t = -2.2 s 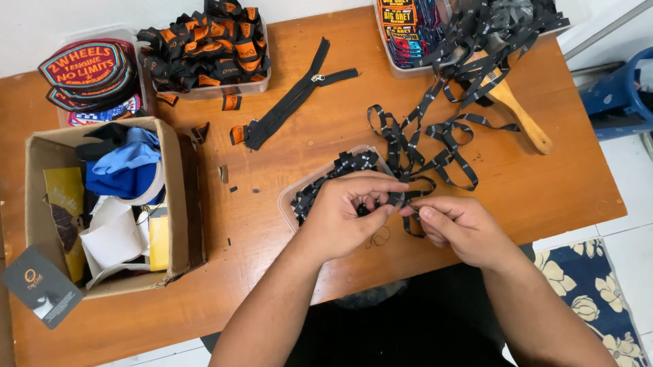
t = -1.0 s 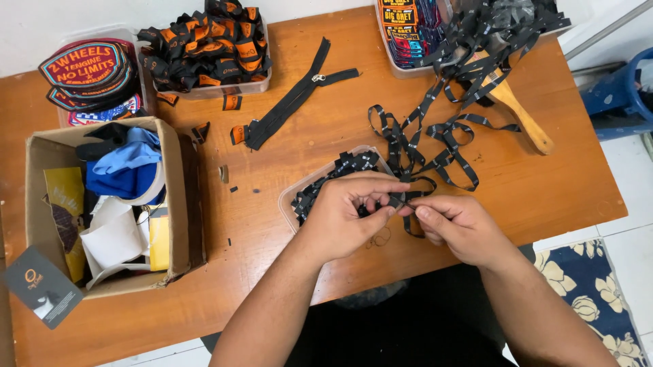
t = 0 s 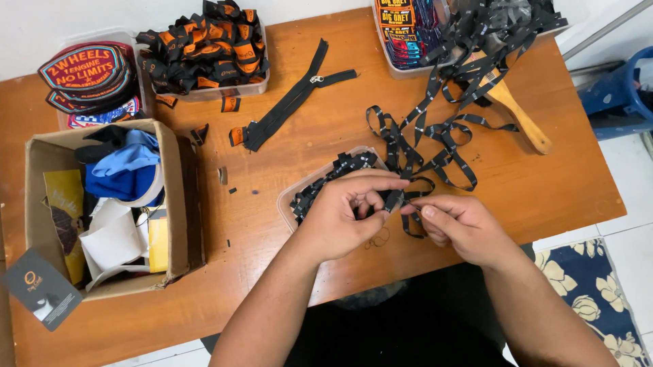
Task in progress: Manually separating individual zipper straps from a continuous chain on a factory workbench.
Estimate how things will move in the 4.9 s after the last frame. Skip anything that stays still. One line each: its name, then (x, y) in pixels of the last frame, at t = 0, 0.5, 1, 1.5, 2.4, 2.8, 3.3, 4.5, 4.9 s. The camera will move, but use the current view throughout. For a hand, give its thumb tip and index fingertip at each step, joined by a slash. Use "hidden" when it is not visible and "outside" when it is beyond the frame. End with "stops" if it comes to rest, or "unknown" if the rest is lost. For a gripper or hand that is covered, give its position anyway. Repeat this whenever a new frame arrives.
left hand: (382, 215)/(403, 184) (383, 218)/(404, 188) (383, 219)/(405, 189) (382, 219)/(404, 189) (381, 208)/(404, 183) (382, 216)/(406, 187) (383, 218)/(407, 190) (376, 202)/(397, 183) (382, 215)/(403, 183)

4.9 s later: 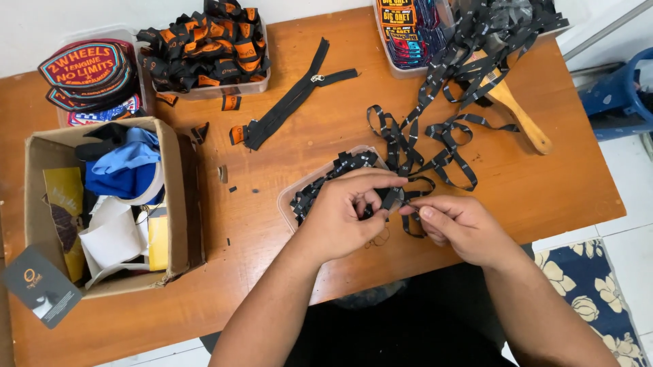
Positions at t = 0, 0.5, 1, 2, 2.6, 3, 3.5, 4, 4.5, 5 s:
left hand: (382, 214)/(403, 182) (381, 217)/(406, 185) (382, 219)/(407, 187) (382, 219)/(407, 180) (384, 220)/(407, 181) (389, 201)/(398, 175) (385, 205)/(400, 179) (385, 211)/(401, 178) (386, 216)/(404, 183) (387, 217)/(404, 186)

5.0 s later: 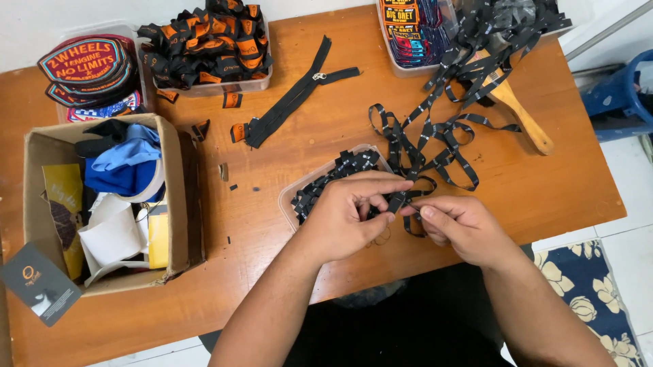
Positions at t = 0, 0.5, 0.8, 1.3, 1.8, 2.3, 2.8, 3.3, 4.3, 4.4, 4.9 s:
left hand: (388, 216)/(406, 185) (388, 218)/(407, 187) (388, 218)/(407, 187) (385, 196)/(394, 186) (386, 213)/(407, 181) stops

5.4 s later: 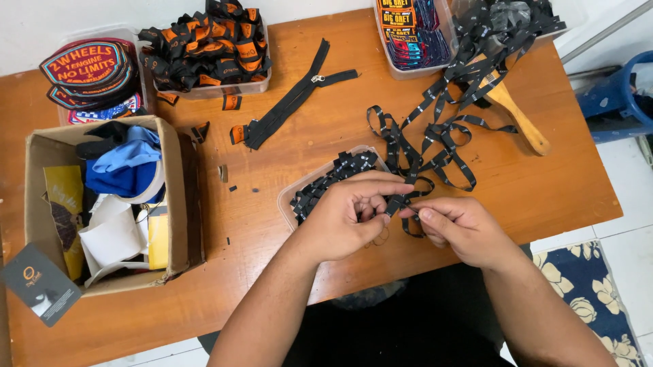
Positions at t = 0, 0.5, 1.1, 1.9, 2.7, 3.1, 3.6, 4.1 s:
left hand: (383, 218)/(408, 188) (384, 216)/(405, 187) (381, 207)/(404, 181) (383, 215)/(407, 188) (384, 217)/(407, 189) (384, 218)/(407, 190) (381, 216)/(406, 186) (380, 204)/(403, 181)

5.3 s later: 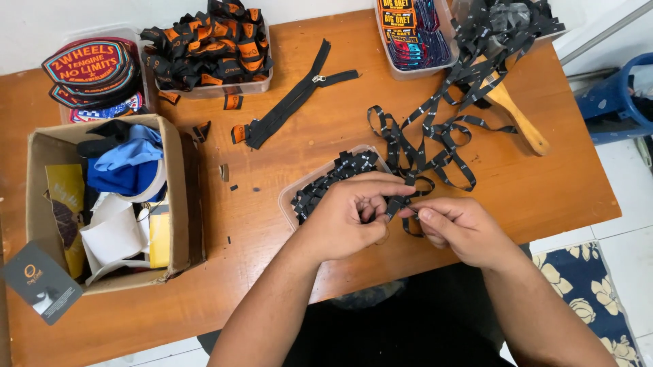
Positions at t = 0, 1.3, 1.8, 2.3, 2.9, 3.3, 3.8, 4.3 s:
left hand: (381, 222)/(412, 191) (380, 220)/(411, 190) (380, 221)/(409, 189) (382, 223)/(410, 190) (379, 222)/(409, 187) (383, 201)/(396, 176) (386, 202)/(408, 175) (383, 221)/(410, 189)

